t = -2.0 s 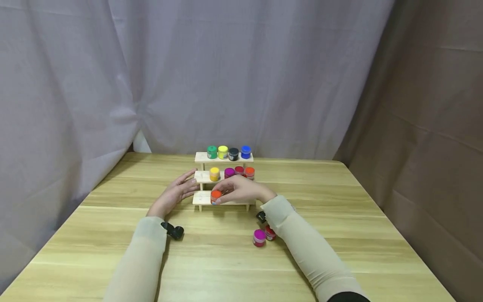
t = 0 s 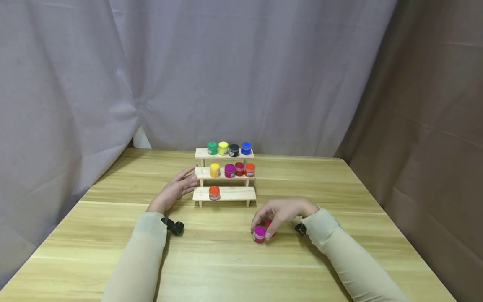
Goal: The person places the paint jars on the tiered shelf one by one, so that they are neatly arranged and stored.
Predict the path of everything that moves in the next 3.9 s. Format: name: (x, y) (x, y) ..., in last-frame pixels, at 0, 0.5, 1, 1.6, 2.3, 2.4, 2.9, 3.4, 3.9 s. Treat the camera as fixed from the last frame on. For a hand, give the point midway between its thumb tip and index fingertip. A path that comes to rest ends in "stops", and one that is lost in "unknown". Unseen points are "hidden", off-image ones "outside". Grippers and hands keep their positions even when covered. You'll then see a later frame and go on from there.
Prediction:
magenta paint jar: (259, 234) (255, 231) (254, 231) (254, 230) (252, 209) (251, 205) (241, 197) (239, 196) (236, 194)
right hand: (267, 233) (264, 230) (263, 230) (262, 228) (260, 208) (259, 204) (249, 195) (247, 195) (244, 193)

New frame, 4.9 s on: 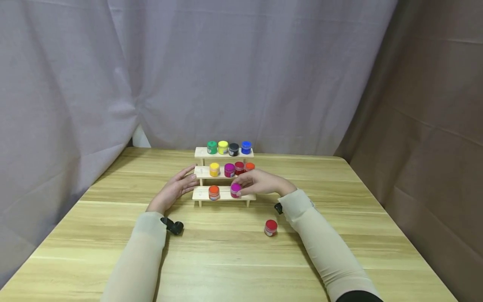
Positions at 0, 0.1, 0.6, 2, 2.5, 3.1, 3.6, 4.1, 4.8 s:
red paint jar: (270, 227) (270, 227) (270, 227) (265, 224) (264, 224) (265, 224) (264, 221) (262, 214) (259, 200)
right hand: (243, 190) (243, 189) (250, 184) (272, 224) (272, 224) (272, 223) (271, 221) (269, 214) (265, 200)

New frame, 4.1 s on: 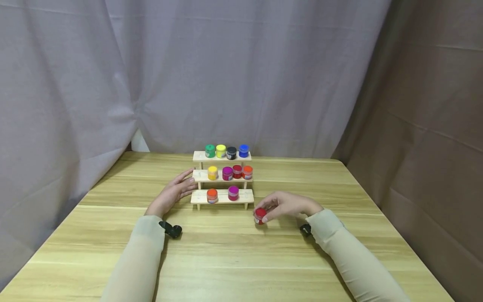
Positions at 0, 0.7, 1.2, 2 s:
red paint jar: (260, 216) (257, 202) (249, 196) (247, 193)
right hand: (267, 216) (263, 202) (255, 196) (253, 192)

